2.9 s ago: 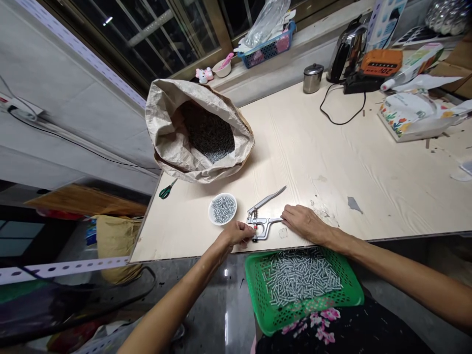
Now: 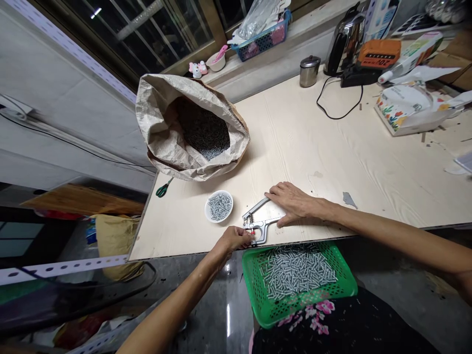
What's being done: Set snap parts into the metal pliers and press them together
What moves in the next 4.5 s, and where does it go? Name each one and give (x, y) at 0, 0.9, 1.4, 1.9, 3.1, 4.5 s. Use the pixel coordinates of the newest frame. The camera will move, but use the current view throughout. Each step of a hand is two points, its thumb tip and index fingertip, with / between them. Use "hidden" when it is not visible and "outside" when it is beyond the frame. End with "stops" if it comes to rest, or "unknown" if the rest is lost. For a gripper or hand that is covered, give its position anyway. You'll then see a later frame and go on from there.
silver metal snap pliers: (263, 224) (272, 211) (262, 223) (258, 223) (259, 222) (263, 220)
left hand: (259, 236)/(249, 243) (274, 216)/(272, 208) (254, 231)/(249, 241) (243, 230)/(244, 232) (213, 208)/(217, 209) (242, 227)/(244, 226)
right hand: (276, 226)/(268, 200) (275, 215)/(276, 210) (275, 221)/(274, 217) (275, 220)/(278, 222) (275, 220)/(277, 221) (275, 216)/(274, 220)

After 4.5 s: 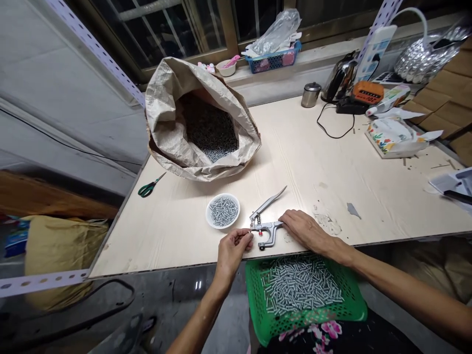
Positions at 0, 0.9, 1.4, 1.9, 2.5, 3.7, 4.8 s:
silver metal snap pliers: (271, 226) (273, 227) (275, 230) (274, 230) (283, 217) (273, 227) (270, 228)
left hand: (254, 232)/(252, 233) (267, 237)/(262, 244) (269, 241)/(260, 254) (266, 240)/(260, 252) (286, 227)/(283, 203) (260, 236)/(258, 242) (212, 204)/(214, 205)
right hand: (285, 223)/(283, 227) (287, 223)/(285, 227) (286, 234)/(280, 210) (288, 231)/(281, 210) (295, 228)/(286, 210) (286, 222)/(287, 225) (285, 223)/(284, 225)

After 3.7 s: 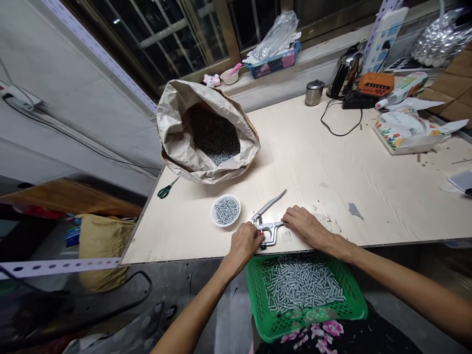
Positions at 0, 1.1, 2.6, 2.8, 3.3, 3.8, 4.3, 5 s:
left hand: (260, 235)/(258, 240) (216, 204)/(219, 205) (261, 235)/(258, 238) (263, 236)/(259, 240) (263, 242)/(258, 248) stops
right hand: (285, 221)/(285, 225) (283, 222)/(283, 224) (287, 222)/(285, 227) (287, 222)/(286, 227) (285, 223)/(287, 229) (284, 224)/(287, 230) (277, 197)/(276, 202) (278, 206)/(279, 206)

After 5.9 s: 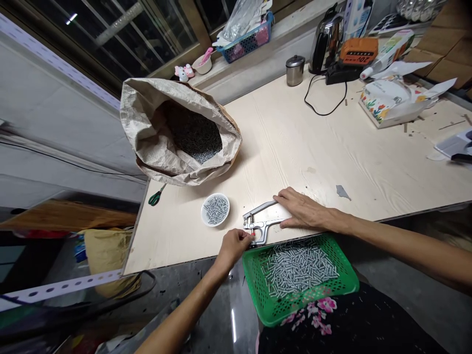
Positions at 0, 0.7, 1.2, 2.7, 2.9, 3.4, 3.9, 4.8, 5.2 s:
silver metal snap pliers: (263, 224) (274, 210) (261, 226) (261, 215) (259, 215) (259, 217) (260, 220) (264, 223) (264, 222)
left hand: (255, 237)/(252, 245) (278, 214)/(275, 217) (242, 226)/(240, 237) (213, 207)/(216, 209) (239, 220)/(239, 222) (249, 227)/(249, 229) (256, 232)/(250, 239) (262, 235)/(249, 243) (263, 234)/(251, 244)
right hand: (281, 225)/(274, 203) (277, 211)/(281, 213) (281, 221)/(274, 212) (275, 207)/(275, 209) (275, 208)/(275, 211) (277, 208)/(275, 211) (275, 210)/(279, 214) (264, 193)/(266, 195) (269, 214)/(262, 192)

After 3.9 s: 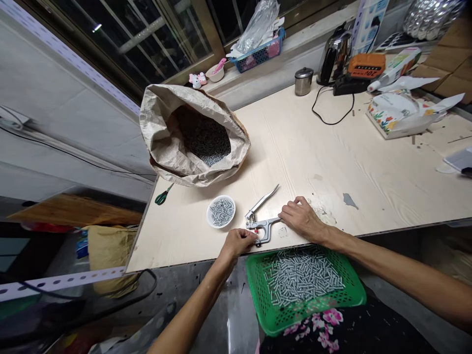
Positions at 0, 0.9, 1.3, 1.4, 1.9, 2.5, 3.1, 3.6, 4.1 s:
silver metal snap pliers: (266, 223) (269, 227) (270, 226) (270, 226) (272, 227) (281, 216) (269, 229) (271, 217) (271, 217)
left hand: (262, 235)/(255, 242) (268, 238)/(254, 246) (269, 238)/(256, 246) (269, 238)/(258, 247) (268, 234)/(260, 238) (286, 219)/(284, 219) (260, 236)/(255, 247) (257, 249)/(257, 244) (215, 208)/(219, 208)
right hand: (281, 214)/(285, 219) (270, 196)/(273, 199) (276, 218)/(268, 195) (283, 227)/(270, 195) (285, 225)/(280, 211) (284, 217)/(287, 218) (284, 227)/(282, 226) (286, 212)/(284, 213) (286, 213)/(284, 213)

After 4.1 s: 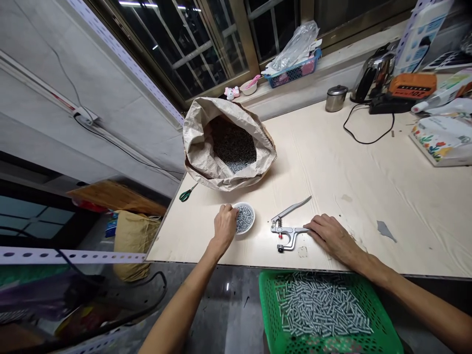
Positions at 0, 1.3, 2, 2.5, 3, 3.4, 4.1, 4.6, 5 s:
silver metal snap pliers: (291, 231) (292, 231) (293, 230) (295, 239) (295, 239) (297, 240) (310, 228) (295, 240) (293, 238)
left hand: (235, 213)/(239, 213) (282, 235)/(278, 240) (289, 242)/(277, 246) (293, 255)/(280, 259) (293, 254)/(281, 260) (293, 253)/(281, 260) (314, 239)/(311, 223) (284, 227)/(280, 226) (282, 248)/(275, 252)
right hand: (308, 230)/(305, 230) (306, 228)/(307, 229) (306, 228)/(309, 231) (307, 233)/(309, 235) (298, 228)/(292, 210) (318, 244)/(301, 212) (319, 238)/(315, 225) (318, 241)/(309, 216) (309, 235)/(311, 237)

